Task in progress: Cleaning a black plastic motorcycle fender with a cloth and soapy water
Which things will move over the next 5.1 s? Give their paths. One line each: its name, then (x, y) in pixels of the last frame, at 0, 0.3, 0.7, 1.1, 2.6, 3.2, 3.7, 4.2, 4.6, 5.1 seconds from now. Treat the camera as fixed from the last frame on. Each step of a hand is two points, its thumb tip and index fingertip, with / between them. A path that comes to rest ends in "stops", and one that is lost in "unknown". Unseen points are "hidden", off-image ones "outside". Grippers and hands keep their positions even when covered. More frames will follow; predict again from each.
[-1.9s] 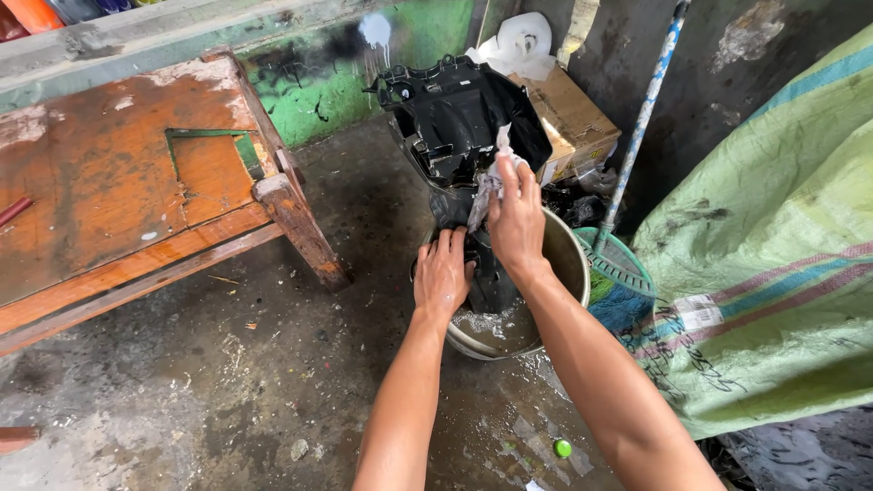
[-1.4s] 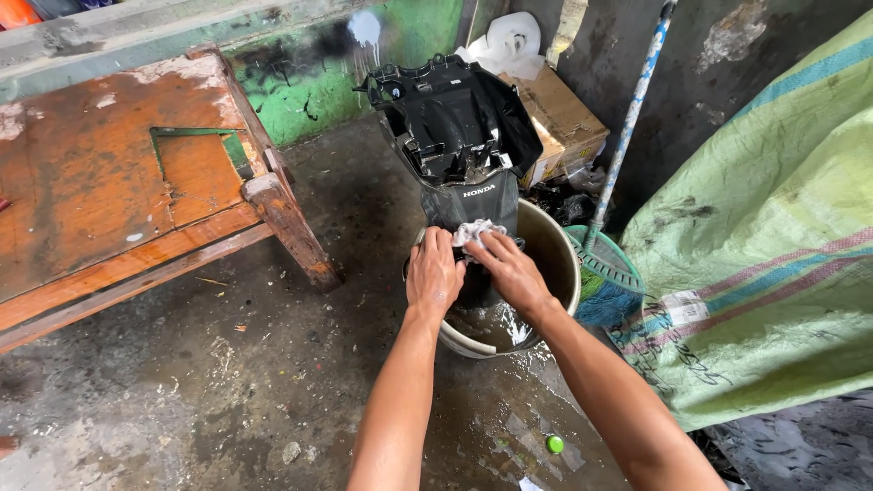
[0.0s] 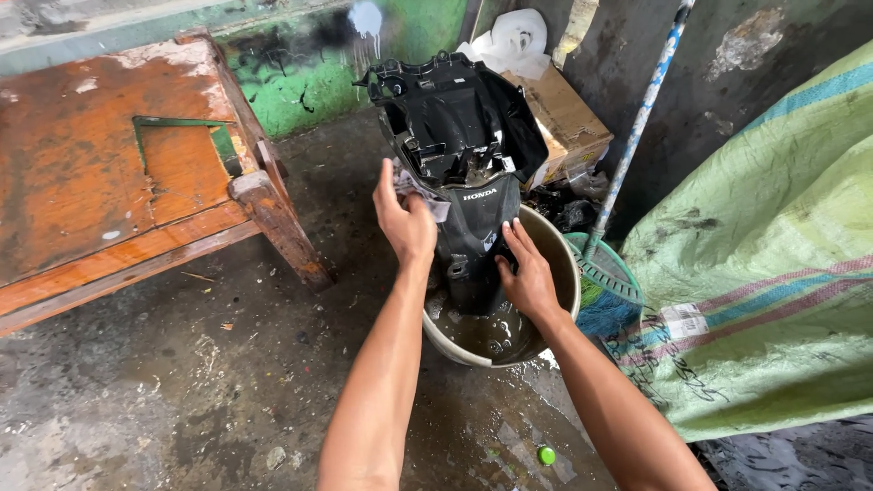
black plastic motorcycle fender: (464, 175) (469, 170) (466, 172) (468, 172) (464, 174) (493, 153) (508, 88) (428, 128) (402, 178) (398, 187)
small white cloth: (420, 195) (421, 191) (419, 186) (392, 138) (412, 260) (418, 274) (415, 188) (430, 283) (414, 282) (399, 268)
left hand: (413, 196)/(388, 158) (398, 168)/(387, 151) (414, 178)/(397, 162) (394, 139)/(381, 120) (405, 219)/(405, 210) (428, 215)/(414, 211) (436, 182)/(417, 167) (436, 181)/(373, 170) (389, 202)/(368, 211) (392, 221)/(390, 231)
right hand: (500, 262)/(504, 225) (499, 265)/(505, 225) (503, 261)/(502, 226) (502, 261)/(502, 226) (487, 262)/(512, 224) (500, 253)/(521, 221) (531, 197)/(579, 144) (491, 228)/(523, 157) (463, 252)/(481, 176) (494, 252)/(489, 199)

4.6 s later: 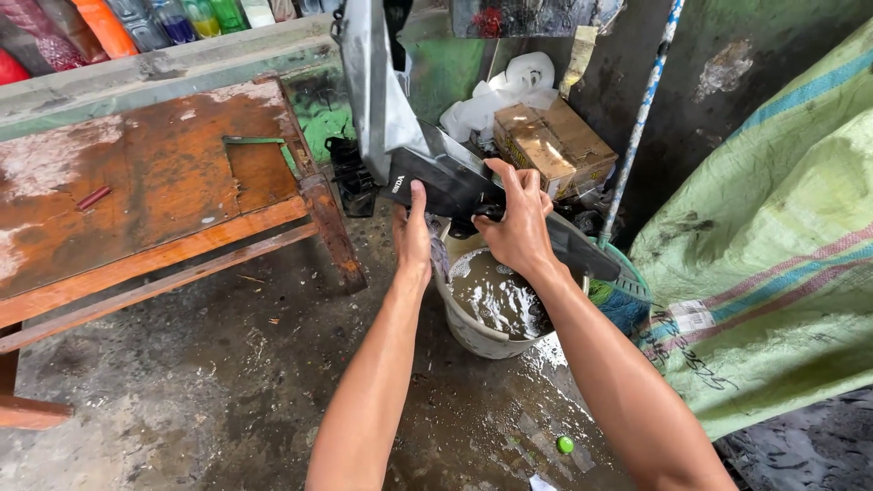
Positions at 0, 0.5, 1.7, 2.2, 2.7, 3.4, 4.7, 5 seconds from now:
black plastic motorcycle fender: (430, 166) (426, 179) (442, 190) (457, 192) (443, 181) (447, 161) (489, 185) (492, 186)
small white cloth: (438, 250) (425, 247) (387, 274) (387, 258) (382, 263) (430, 249) (437, 241) (424, 211)
left hand: (421, 179)/(402, 199) (420, 206)/(417, 219) (420, 203)/(382, 219) (432, 201)/(392, 208) (418, 205)/(382, 213) (430, 218)/(421, 219) (444, 245)/(443, 229) (437, 210)/(437, 205)
right hand: (476, 224)/(489, 162) (502, 231)/(496, 184) (518, 253)/(502, 237) (518, 276)/(544, 217) (543, 291)/(562, 228) (471, 265)/(518, 219) (509, 270)/(510, 255) (500, 283)/(501, 264)

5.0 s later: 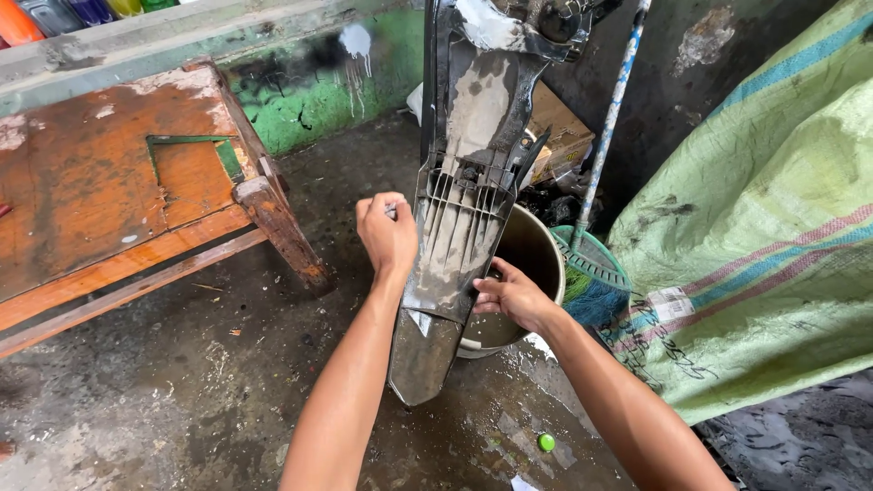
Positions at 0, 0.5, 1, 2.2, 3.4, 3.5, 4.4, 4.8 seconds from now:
black plastic motorcycle fender: (468, 177) (471, 177) (476, 177) (477, 177) (451, 171) (454, 175) (459, 171) (466, 170)
small white cloth: (391, 209) (487, 260) (502, 252) (529, 241) hidden hidden (509, 218) (487, 214)
left hand: (406, 208)/(406, 202) (479, 240)/(483, 232) (483, 232)/(436, 214) (493, 265)/(440, 220) (491, 259)/(429, 222) (491, 257)/(428, 218) (438, 233)/(422, 213) (420, 247)/(426, 215)
right hand: (479, 285)/(479, 263) (477, 290)/(503, 206) (505, 258)/(504, 243) (549, 224)/(552, 226) (497, 286)/(494, 275) (493, 296)/(490, 283) (509, 233)/(503, 201) (481, 240)/(489, 208)

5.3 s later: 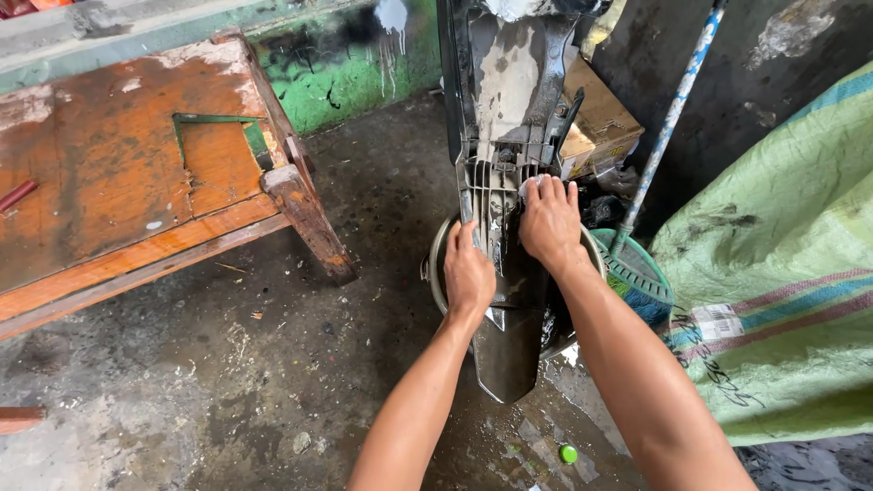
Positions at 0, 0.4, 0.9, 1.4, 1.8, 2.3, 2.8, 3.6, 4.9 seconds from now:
small white cloth: (532, 188) (521, 226) (540, 193) (542, 179) (543, 200) (537, 246) (534, 249) (528, 239) (544, 307)
left hand: (472, 255)/(472, 219) (457, 245)/(471, 228) (470, 241)/(478, 223) (470, 241)/(480, 229) (470, 239)/(480, 224) (471, 243)/(480, 230) (472, 237)/(481, 222) (476, 233)/(488, 213) (485, 239)/(488, 213)
right hand: (529, 212)/(532, 181) (524, 252)/(521, 226) (513, 225)/(523, 191) (532, 211)/(525, 186) (524, 236)/(527, 204) (527, 273)/(523, 247) (527, 286)/(519, 252) (532, 269)/(509, 242) (526, 339)/(534, 300)

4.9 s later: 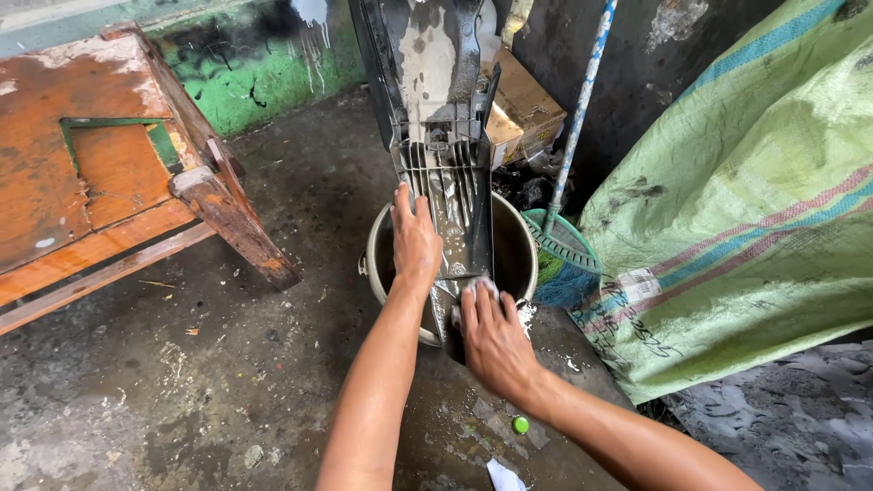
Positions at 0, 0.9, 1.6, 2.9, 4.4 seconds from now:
small white cloth: (480, 289) (479, 314) (486, 328) (469, 325) (495, 270)
left hand: (422, 229)/(422, 203) (418, 228)/(421, 191) (427, 233)/(429, 196) (427, 231)/(418, 189) (429, 231)/(411, 185)
right hand: (466, 322)/(470, 284) (487, 347)/(467, 308) (499, 369)/(474, 339) (488, 346)/(457, 324) (482, 299)/(483, 274)

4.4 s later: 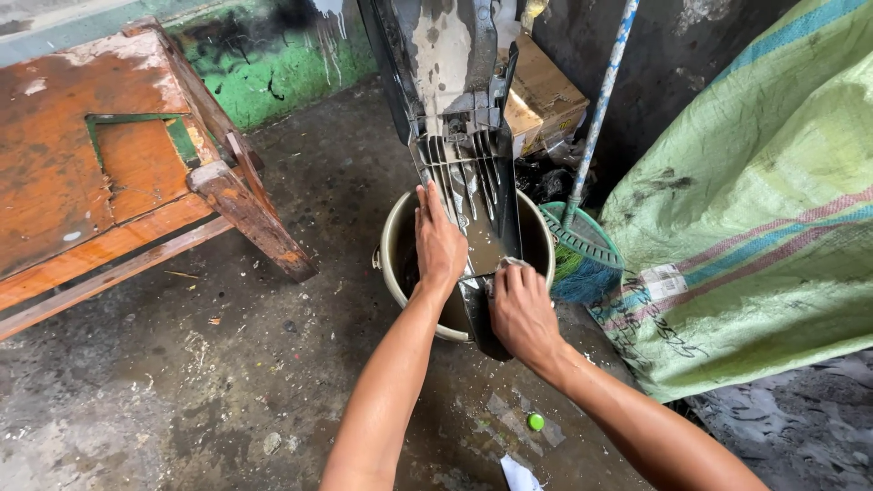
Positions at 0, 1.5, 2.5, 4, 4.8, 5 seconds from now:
small white cloth: (511, 266) (480, 236) (492, 168) (489, 253) (487, 204) (483, 175)
left hand: (443, 226)/(426, 180) (444, 230)/(434, 189) (448, 228)/(448, 193) (447, 229)/(444, 196) stops
right hand: (497, 296)/(499, 270) (491, 262)/(483, 248) (503, 201)/(484, 182) (490, 266)/(485, 240) (476, 240)/(482, 205) (482, 210)/(478, 175)

